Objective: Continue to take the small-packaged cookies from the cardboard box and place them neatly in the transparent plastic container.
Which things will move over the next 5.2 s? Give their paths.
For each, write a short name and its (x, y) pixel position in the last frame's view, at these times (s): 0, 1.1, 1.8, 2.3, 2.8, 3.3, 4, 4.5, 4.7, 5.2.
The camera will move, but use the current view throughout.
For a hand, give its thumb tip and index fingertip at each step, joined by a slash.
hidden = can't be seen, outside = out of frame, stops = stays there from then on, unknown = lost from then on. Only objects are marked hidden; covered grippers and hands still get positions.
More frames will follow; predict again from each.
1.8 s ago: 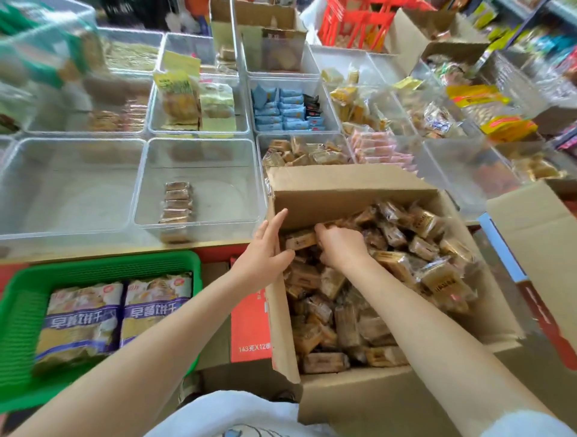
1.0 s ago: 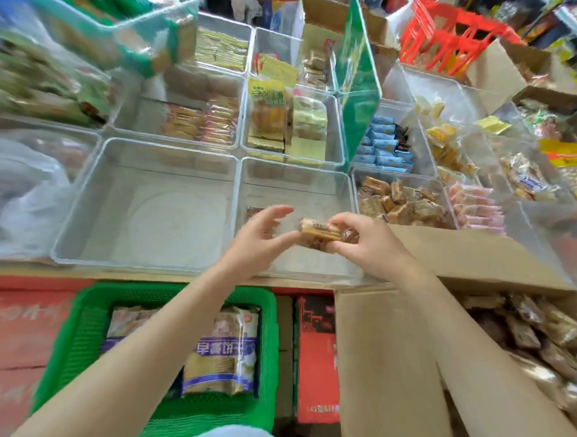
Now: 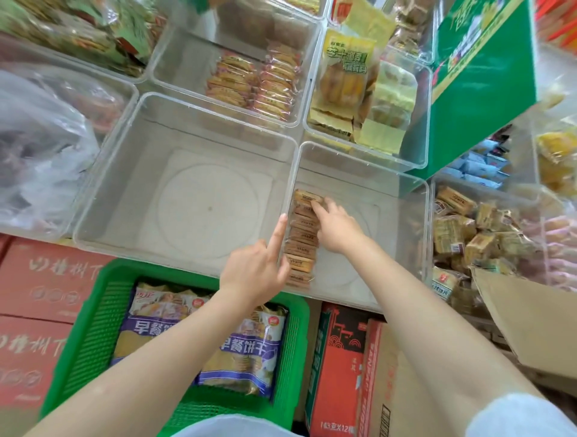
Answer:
small wrapped cookie pack: (308, 199) (309, 184) (309, 184) (309, 184) (309, 184) (309, 184) (309, 184) (309, 184) (311, 184) (317, 185)
small wrapped cookie pack: hidden outside outside (363, 200) (335, 197) (323, 194) (326, 198) (307, 197) stops
cardboard box flap: (417, 396) (393, 423) (400, 403) stops
left hand: (286, 251)/(280, 210) outside/(534, 409) outside/(519, 420) (299, 229)/(286, 188) (289, 229)/(285, 188) (296, 207)/(292, 164) stops
right hand: (324, 229)/(316, 199) outside outside/(543, 424) (371, 214)/(376, 204) (350, 207)/(349, 197) (339, 201)/(331, 188) (324, 209)/(328, 195) (309, 190)/(325, 186) (309, 195)/(322, 182) (296, 209)/(311, 190)

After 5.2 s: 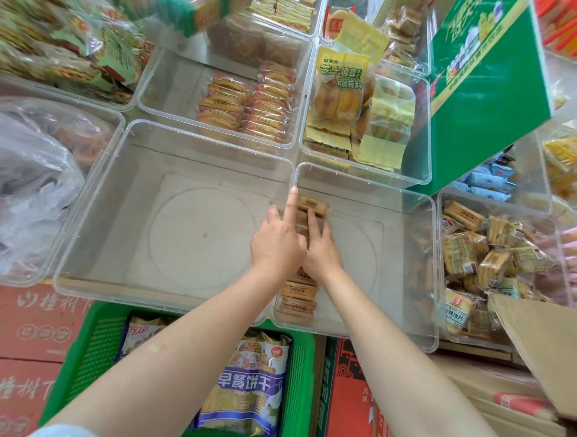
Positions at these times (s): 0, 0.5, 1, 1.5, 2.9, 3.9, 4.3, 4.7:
small wrapped cookie pack: hidden hidden hidden (527, 410) (335, 305) (339, 309) stops
left hand: (295, 229)/(290, 184) (366, 285)/(362, 269) outside outside (280, 359)/(293, 316) outside outside outside
right hand: (295, 233)/(310, 210) (414, 301)/(399, 311) outside outside/(553, 404) (338, 312)/(335, 304) outside outside outside

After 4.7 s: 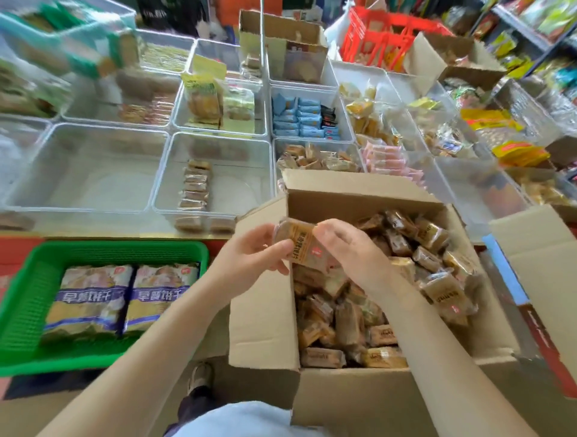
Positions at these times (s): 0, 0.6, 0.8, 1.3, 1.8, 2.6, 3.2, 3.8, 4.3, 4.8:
small wrapped cookie pack: (303, 243) (205, 177) (219, 191) (217, 214) stops
small wrapped cookie pack: hidden hidden hidden hidden hidden (330, 264) (252, 179) (231, 183) (222, 204) (223, 204)
cardboard box flap: (263, 293) (263, 293) (263, 293) (263, 293) (263, 293) (281, 294) (277, 286) stops
left hand: (294, 242)/(293, 238) (181, 205)/(170, 173) (179, 205)/(173, 186) (180, 206)/(178, 191) (204, 203)/(204, 195) (296, 250)/(297, 207) (256, 174)/(247, 165) (188, 204)/(178, 190) (191, 209)/(180, 197) (265, 201)/(269, 201)
right hand: (312, 225)/(304, 237) (209, 181)/(204, 171) (228, 191)/(220, 187) (218, 211)/(222, 213) (222, 171)/(214, 164) (323, 294)/(327, 256) (251, 161)/(252, 172) (232, 184)/(228, 175) (221, 200)/(221, 194) (301, 206)/(289, 211)

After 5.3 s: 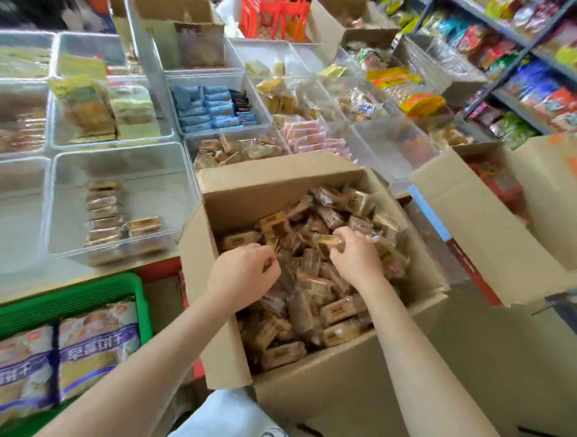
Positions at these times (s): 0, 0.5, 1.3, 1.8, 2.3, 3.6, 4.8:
small wrapped cookie pack: (330, 243) (228, 225) (166, 215) (134, 220) (144, 212) stops
small wrapped cookie pack: hidden hidden hidden hidden hidden (121, 178) (142, 205)
cardboard box flap: (212, 302) (215, 295) (215, 295) (215, 295) (202, 298) (117, 258) (117, 258)
left hand: (276, 256)/(272, 263) (210, 227)/(209, 206) (89, 233)/(61, 216) (91, 234)/(57, 216) (264, 233)/(265, 216) (93, 223)/(73, 207) (121, 218)/(123, 210)
right hand: (336, 248)/(335, 233) (229, 229)/(222, 207) (147, 205)/(143, 203) (94, 202)/(91, 206) (318, 222)/(313, 218) (124, 180)/(122, 167) (140, 173)/(138, 178)

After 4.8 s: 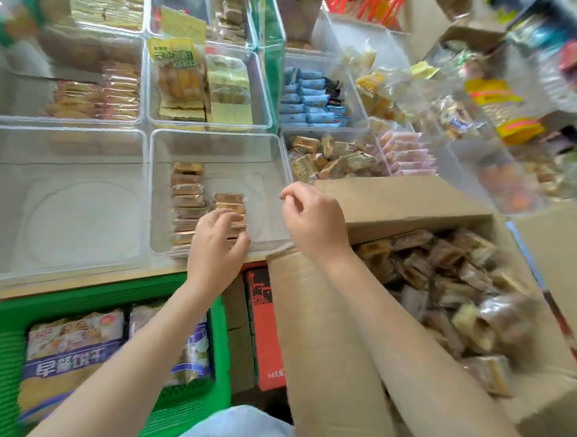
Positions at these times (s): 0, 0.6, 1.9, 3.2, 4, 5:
small wrapped cookie pack: hidden (421, 311) (235, 163) (228, 189) stops
small wrapped cookie pack: hidden hidden hidden hidden (364, 249) (269, 205)
cardboard box flap: (326, 347) (369, 359) (321, 306) (352, 353) (349, 340) (327, 336)
left hand: (244, 231)/(242, 218) (389, 272)/(383, 279) (191, 210)/(167, 189) (380, 288)/(349, 232) (358, 280)/(345, 230) (264, 197)/(269, 197)
right hand: (292, 194)/(282, 196) (413, 324)/(418, 320) (239, 170)/(239, 158) (418, 243)/(406, 251) (374, 248)/(381, 249) (304, 207)/(283, 167)

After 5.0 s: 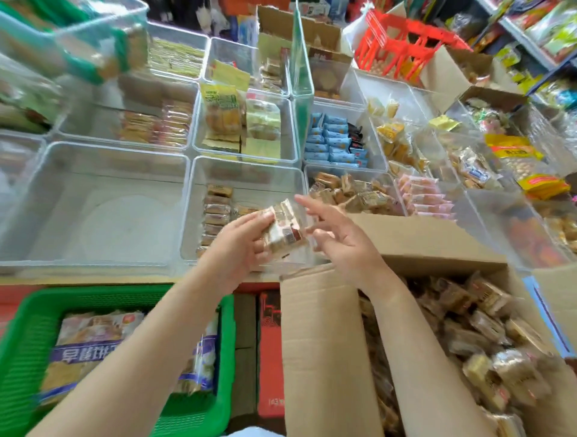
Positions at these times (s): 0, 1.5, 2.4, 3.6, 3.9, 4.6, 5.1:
small wrapped cookie pack: (284, 228) (248, 203) stops
small wrapped cookie pack: hidden hidden (382, 293) (250, 183) (244, 194) (249, 193) (249, 193)
cardboard box flap: (326, 356) (326, 356) (334, 365) (340, 336) (340, 336) (340, 336) (320, 353)
left hand: (279, 219)/(284, 220) (267, 240)/(265, 242) (374, 320)/(335, 286) (204, 225)/(182, 204) (204, 227)/(183, 203) (233, 257)/(222, 231) (372, 343)/(345, 285)
right hand: (313, 231)/(298, 195) (329, 205)/(318, 204) (390, 296)/(389, 297) (254, 185)/(255, 180) (253, 192)/(249, 191) (305, 200)/(295, 201) (394, 353)/(388, 351)

